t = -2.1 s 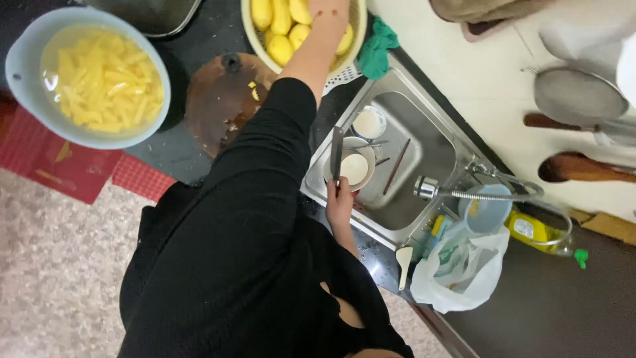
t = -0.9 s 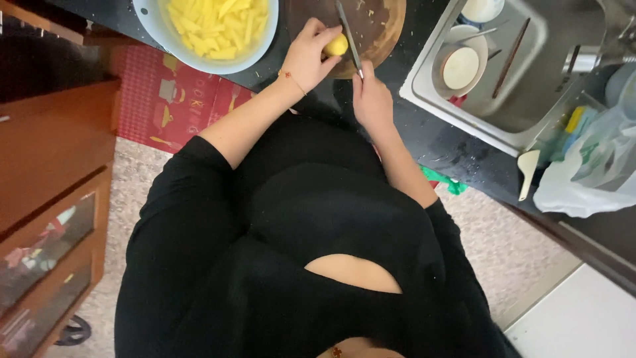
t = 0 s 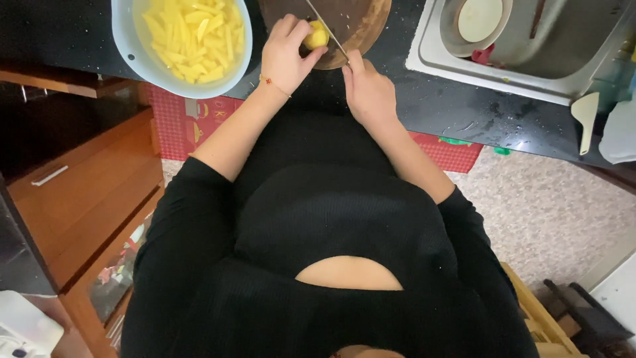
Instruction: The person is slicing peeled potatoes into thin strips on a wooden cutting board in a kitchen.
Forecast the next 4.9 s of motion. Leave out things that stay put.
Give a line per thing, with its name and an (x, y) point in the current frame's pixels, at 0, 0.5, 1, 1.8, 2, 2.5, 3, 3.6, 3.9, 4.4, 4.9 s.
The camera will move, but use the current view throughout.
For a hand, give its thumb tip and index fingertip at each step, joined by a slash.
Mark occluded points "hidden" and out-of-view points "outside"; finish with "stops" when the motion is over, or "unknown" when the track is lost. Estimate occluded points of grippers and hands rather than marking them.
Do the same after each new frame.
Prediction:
kitchen knife with wooden handle: (331, 35) (334, 40) (352, 38) (341, 25) (341, 27) (334, 36) (335, 36) (346, 30) (342, 31) (338, 29) (336, 34)
peeled yellow potato: (315, 35) (318, 30) (307, 28) (316, 20) stops
left hand: (324, 47)/(309, 35) (324, 41)/(317, 22) (306, 38)/(301, 15) (318, 28)/(311, 9) (322, 31)/(314, 10) (321, 25)/(316, 7) (320, 26)/(310, 14) (320, 23)/(310, 6) stops
right hand: (348, 69)/(351, 61) (349, 75)/(354, 66) (361, 73)/(365, 65) (348, 51)/(351, 42) (348, 54)/(352, 42) (347, 68)/(351, 59) (346, 66)/(349, 56) (351, 47)/(349, 46) (349, 57)/(352, 47) (345, 57)/(349, 47) (345, 66)/(349, 60)

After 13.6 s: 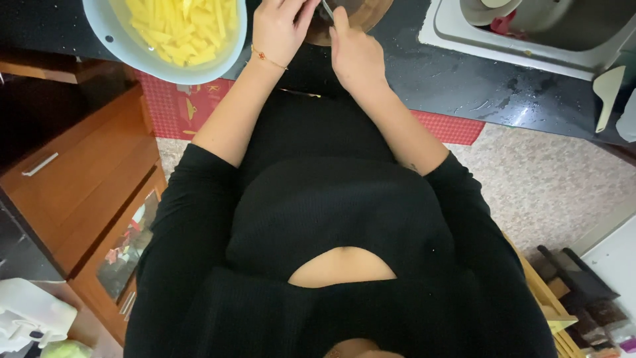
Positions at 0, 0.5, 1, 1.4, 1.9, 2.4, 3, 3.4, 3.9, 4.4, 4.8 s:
kitchen knife with wooden handle: (327, 8) (342, 2) outside (337, 0) outside (336, 5) (338, 2) outside (341, 0) (339, 0) outside
peeled yellow potato: hidden hidden outside (299, 2) outside outside outside outside stops
right hand: (334, 32)/(339, 20) (343, 16)/outside (383, 9)/outside (354, 25)/(360, 18) (361, 21)/(373, 19) (362, 29)/(376, 21) (356, 23)/(367, 8) (358, 18)/(369, 5) (359, 22)/(371, 12) (354, 20)/(364, 3) (363, 23)/(377, 10)

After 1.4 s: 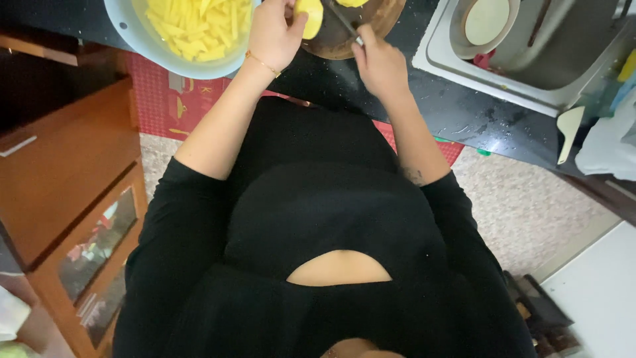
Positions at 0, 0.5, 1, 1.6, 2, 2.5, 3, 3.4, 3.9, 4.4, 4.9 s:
peeled yellow potato: (309, 17) (319, 13) (325, 16) (328, 9) (330, 17) (332, 18) (333, 18) (332, 20) (333, 20) (331, 23) (329, 25)
left hand: (303, 13)/(297, 17) (328, 21)/outside (330, 30)/(324, 21) (334, 25)/(329, 17) (334, 26)/(326, 20) (333, 24)/(326, 19) (333, 26)/(326, 22) (335, 26)/(322, 21) (333, 24)/(324, 22) (332, 28)/(324, 30) (330, 27)/(322, 27)
right hand: (357, 44)/(363, 38) (364, 41)/(374, 40) (364, 49)/(376, 43) (358, 43)/(369, 31) (361, 38)/(372, 28) (361, 42)/(372, 35) (356, 39)/(367, 26) (365, 43)/(377, 34) (353, 40)/(363, 25) (363, 48)/(376, 40) (360, 46)/(372, 35)

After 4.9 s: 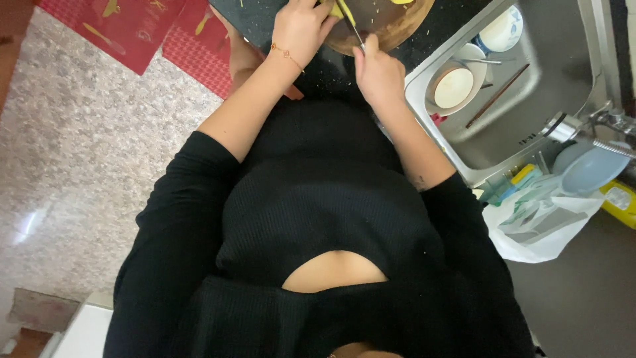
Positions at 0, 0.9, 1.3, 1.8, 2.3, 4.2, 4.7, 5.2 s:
kitchen knife with wooden handle: (354, 26) (350, 22) (346, 27) (344, 27) (393, 9) outside (455, 1) (457, 26)
peeled yellow potato: (337, 9) (336, 11) (334, 13) (333, 11) outside hidden hidden hidden
left hand: (337, 12)/(329, 7) (332, 13)/(327, 11) (331, 12)/(327, 11) (323, 14)/(319, 16) (328, 8)/outside outside unknown
right hand: (355, 48)/(370, 45) (353, 48)/(368, 47) (352, 53)/(367, 48) (349, 48)/(363, 47) (389, 31)/(406, 33) (410, 53)/(414, 49) (430, 60)/(439, 58) (432, 69)/(442, 67)

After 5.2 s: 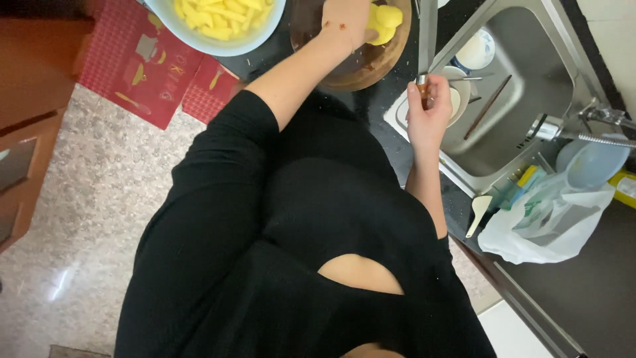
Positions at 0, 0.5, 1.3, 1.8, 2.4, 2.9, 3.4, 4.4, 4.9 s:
kitchen knife with wooden handle: (426, 46) (381, 51) (336, 58) (333, 53) (330, 57) (333, 60) (335, 62) (338, 61) (324, 58)
oval yellow potato slice: (358, 27) (345, 34) (323, 49) (323, 47) (321, 48) (320, 50) stops
right hand: (413, 83)/(420, 80) (382, 88)/(385, 86) (348, 88)/(358, 87) (344, 80)/(353, 80) (338, 81)/(349, 80) (345, 88)/(355, 87) (344, 88)/(353, 87) (350, 91)/(359, 91) (336, 84)/(345, 82)

